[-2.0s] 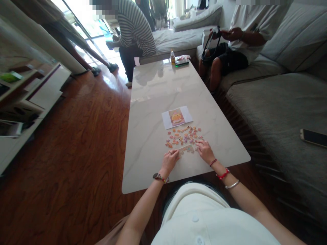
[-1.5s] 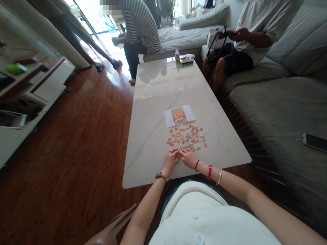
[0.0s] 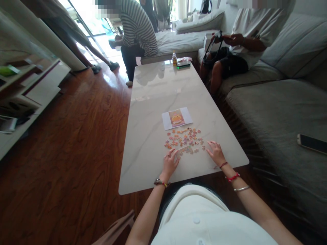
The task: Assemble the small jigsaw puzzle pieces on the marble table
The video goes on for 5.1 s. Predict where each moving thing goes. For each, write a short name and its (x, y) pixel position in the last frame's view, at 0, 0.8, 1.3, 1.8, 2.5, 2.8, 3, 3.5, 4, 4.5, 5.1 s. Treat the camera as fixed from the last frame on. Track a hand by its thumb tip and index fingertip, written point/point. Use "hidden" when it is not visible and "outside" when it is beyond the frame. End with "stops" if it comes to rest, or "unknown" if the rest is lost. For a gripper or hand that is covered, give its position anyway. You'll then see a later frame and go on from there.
small pinkish jigsaw piece: (204, 148) (204, 151) (204, 155) (199, 158) (194, 154) (206, 148) (204, 147) (201, 146) (206, 147) stops
left hand: (178, 159)/(178, 152) (182, 162)/(185, 154) (189, 165)/(193, 159) (188, 161)/(191, 153) (188, 161)/(191, 154) (187, 161)/(190, 154) (186, 161)/(189, 153) (175, 166)/(175, 156) (187, 164)/(189, 156) (187, 162)/(191, 155) (183, 157)/(188, 150)
right hand: (207, 149)/(207, 143) (205, 151)/(204, 152) (205, 157)/(204, 152) (199, 159)/(198, 157) (196, 157)/(195, 155) (208, 148)/(207, 145) (203, 144)/(204, 140) (202, 147)/(203, 146) (191, 156)/(193, 156) (192, 156)/(191, 155) (195, 160)/(190, 154)

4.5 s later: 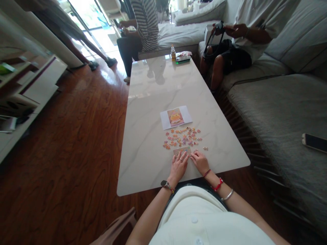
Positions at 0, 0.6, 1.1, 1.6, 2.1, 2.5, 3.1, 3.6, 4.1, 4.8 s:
small pinkish jigsaw piece: (205, 148) (205, 148) (205, 148) (205, 149) (194, 156) (193, 157) hidden hidden hidden hidden
left hand: (185, 164)/(190, 156) (182, 159)/(186, 151) (183, 162)/(190, 156) (185, 160)/(192, 153) (183, 159)/(190, 150) (180, 164)/(184, 156) (175, 158)/(176, 151) (172, 161)/(171, 154) (172, 163)/(172, 156) (174, 156)/(175, 150)
right hand: (191, 158)/(190, 157) (194, 161)/(189, 155) (196, 158)/(191, 155) (207, 151)/(205, 150) (196, 160)/(194, 158) (195, 158)/(193, 158) (192, 142)/(190, 140) (195, 136)/(193, 136) (187, 140)/(188, 140) (203, 143)/(201, 140)

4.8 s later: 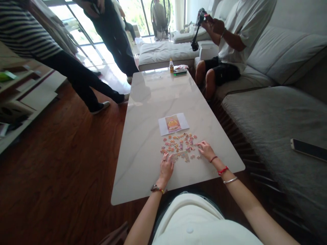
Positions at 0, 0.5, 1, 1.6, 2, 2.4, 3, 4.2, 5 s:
small orange-red jigsaw piece: hidden hidden hidden hidden hidden hidden hidden (187, 141) (188, 160)
left hand: (172, 161)/(173, 155) (173, 165)/(174, 157) (172, 166)/(172, 157) (172, 170)/(173, 161) (174, 166)/(175, 158) (176, 140)/(175, 134) (176, 162)/(176, 155) (177, 163)/(176, 155) (183, 168)/(187, 161)
right hand: (200, 148)/(198, 145) (199, 149)/(197, 147) (192, 145)/(191, 140) (192, 144)/(191, 142) (192, 143)/(191, 142) (186, 129)/(184, 126) (196, 150)/(195, 147) (187, 144)/(187, 142) (189, 161)/(187, 161)

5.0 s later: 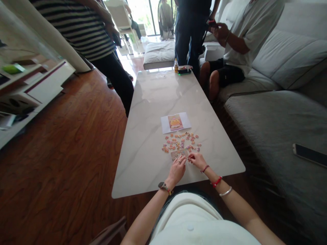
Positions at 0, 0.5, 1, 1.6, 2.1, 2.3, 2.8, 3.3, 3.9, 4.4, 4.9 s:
small orange-red jigsaw piece: (189, 159) (187, 159) (187, 159) (186, 161) (183, 162) (184, 162) (183, 164) (177, 165) stops
left hand: (184, 166)/(188, 159) (184, 167)/(189, 161) (184, 169)/(189, 162) (186, 162)/(187, 159) (183, 162)/(184, 162) (183, 162)/(183, 161) (184, 164)/(183, 165) (176, 166)/(176, 166) (172, 162)/(172, 158) (166, 163)/(166, 160) (166, 165)/(165, 160)
right hand: (190, 159)/(188, 159) (189, 159)/(188, 160) (188, 161)/(188, 161) (189, 159)/(190, 160) (197, 152)/(197, 152) (200, 142)/(199, 137) (195, 146)/(196, 145) (190, 162)/(189, 160) (204, 148)/(203, 147) (199, 142)/(198, 141) (189, 136)/(186, 135)

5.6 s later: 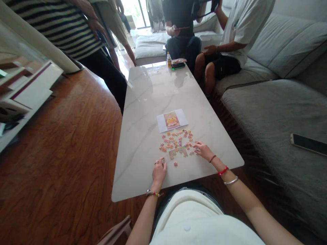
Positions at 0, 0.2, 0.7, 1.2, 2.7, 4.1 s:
small multicolored jigsaw piece: hidden hidden (190, 154) (191, 151) (187, 146) (186, 156)
left hand: (165, 164)/(164, 158) (164, 164)/(164, 158) (165, 164)/(164, 159) (164, 164)/(164, 158) (162, 164)/(162, 160) (182, 164)/(185, 157)
right hand: (195, 151)/(193, 149) (194, 153)/(192, 152) (192, 153)/(193, 154) (193, 151)/(193, 153) (190, 149)/(190, 147) (188, 157)/(186, 157)

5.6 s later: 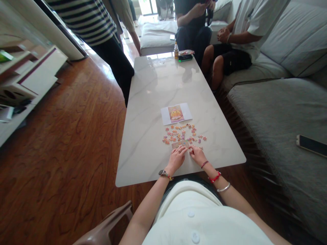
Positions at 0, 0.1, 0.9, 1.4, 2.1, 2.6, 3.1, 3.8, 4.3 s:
small multicolored jigsaw piece: (189, 149) (189, 150) (189, 151) (189, 150) (189, 151) (189, 150) (201, 146) (201, 148) hidden
left hand: (183, 156)/(188, 150) (183, 156)/(188, 150) (183, 156)/(188, 150) (183, 156)/(188, 150) (183, 156)/(188, 150) (183, 156)/(188, 150) (182, 158)/(188, 151) (174, 160)/(175, 154) (177, 161)/(179, 156)
right hand: (192, 153)/(189, 151) (191, 153)/(189, 151) (190, 150)/(190, 152) (189, 151)/(189, 150) (191, 152)/(191, 152) (191, 152)/(188, 151) (204, 145)/(201, 145) (198, 138)/(197, 135) (195, 139)/(193, 137)

